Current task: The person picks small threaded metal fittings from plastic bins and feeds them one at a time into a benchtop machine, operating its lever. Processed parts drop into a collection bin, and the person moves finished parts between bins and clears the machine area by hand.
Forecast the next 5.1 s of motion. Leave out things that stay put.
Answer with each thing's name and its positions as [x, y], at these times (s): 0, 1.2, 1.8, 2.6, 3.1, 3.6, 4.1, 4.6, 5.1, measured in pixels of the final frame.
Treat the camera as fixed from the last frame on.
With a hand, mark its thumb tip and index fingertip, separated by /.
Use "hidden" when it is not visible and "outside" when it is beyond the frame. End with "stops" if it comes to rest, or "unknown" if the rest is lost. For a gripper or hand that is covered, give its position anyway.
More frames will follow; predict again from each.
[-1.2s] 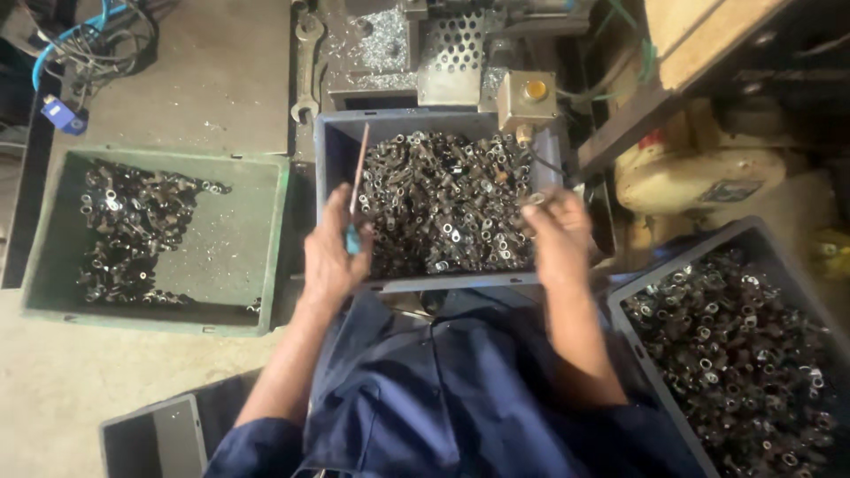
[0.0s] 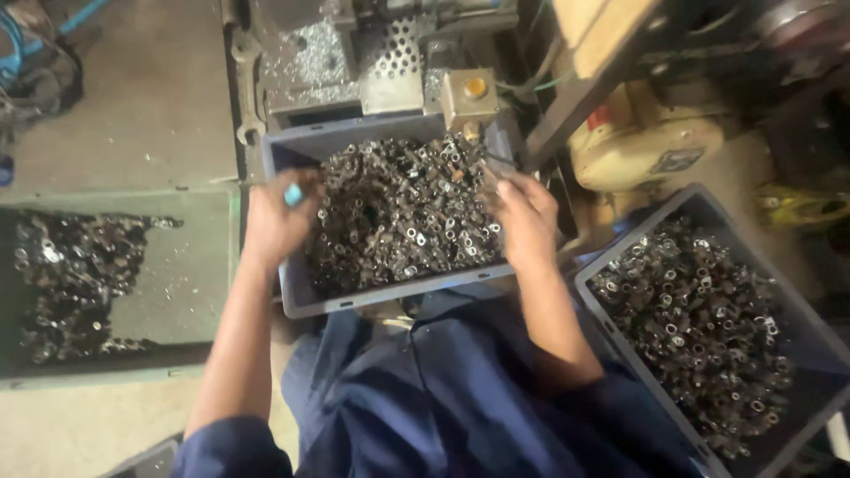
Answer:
thin metal tool with blue handle: [303, 190] [327, 242] [282, 242] [62, 285] [81, 273] [340, 206] [318, 224] [311, 224] [321, 223]
small metal eyelet fitting: hidden hidden hidden hidden [149, 287] [371, 213] [491, 181] [521, 188] [515, 172]
left hand: [320, 187]/[317, 172] [328, 238]/[324, 223] [286, 231]/[276, 214] [103, 311]/[95, 313] [160, 281]/[145, 277] [362, 258]/[357, 220] [343, 257]/[342, 238] [331, 259]/[322, 226] [330, 255]/[313, 220]
right hand: [502, 184]/[499, 170] outside [470, 90]/[480, 65] [499, 207]/[517, 181] [476, 210]/[485, 185] [377, 226]/[367, 214] [496, 184]/[497, 164] [510, 201]/[521, 181] [519, 187]/[525, 172]

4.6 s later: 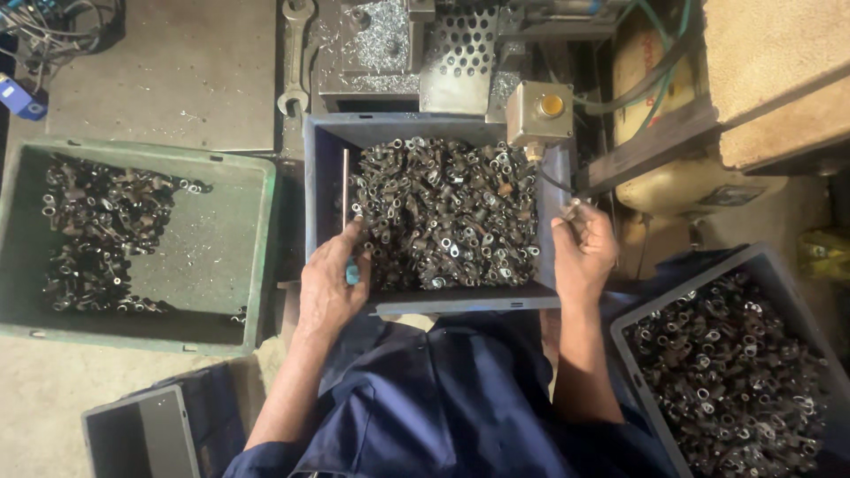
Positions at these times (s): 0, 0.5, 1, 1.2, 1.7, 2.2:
thin metal tool with blue handle: [347, 215] [356, 216] [330, 144] [384, 30] [428, 16] [370, 36]
small metal eyelet fitting: [571, 210] [570, 193] [562, 203] [554, 205] [539, 211] [541, 207]
left hand: [361, 255]/[357, 220] [361, 249]/[349, 211] [343, 137]/[339, 123] [351, 55]/[360, 40] [384, 20]/[399, 1] [380, 50]/[376, 34]
right hand: [556, 220]/[574, 202] [570, 210]/[580, 195] [566, 219]/[571, 211] [556, 222]/[562, 213] [546, 231]/[550, 220] [547, 226]/[552, 214]

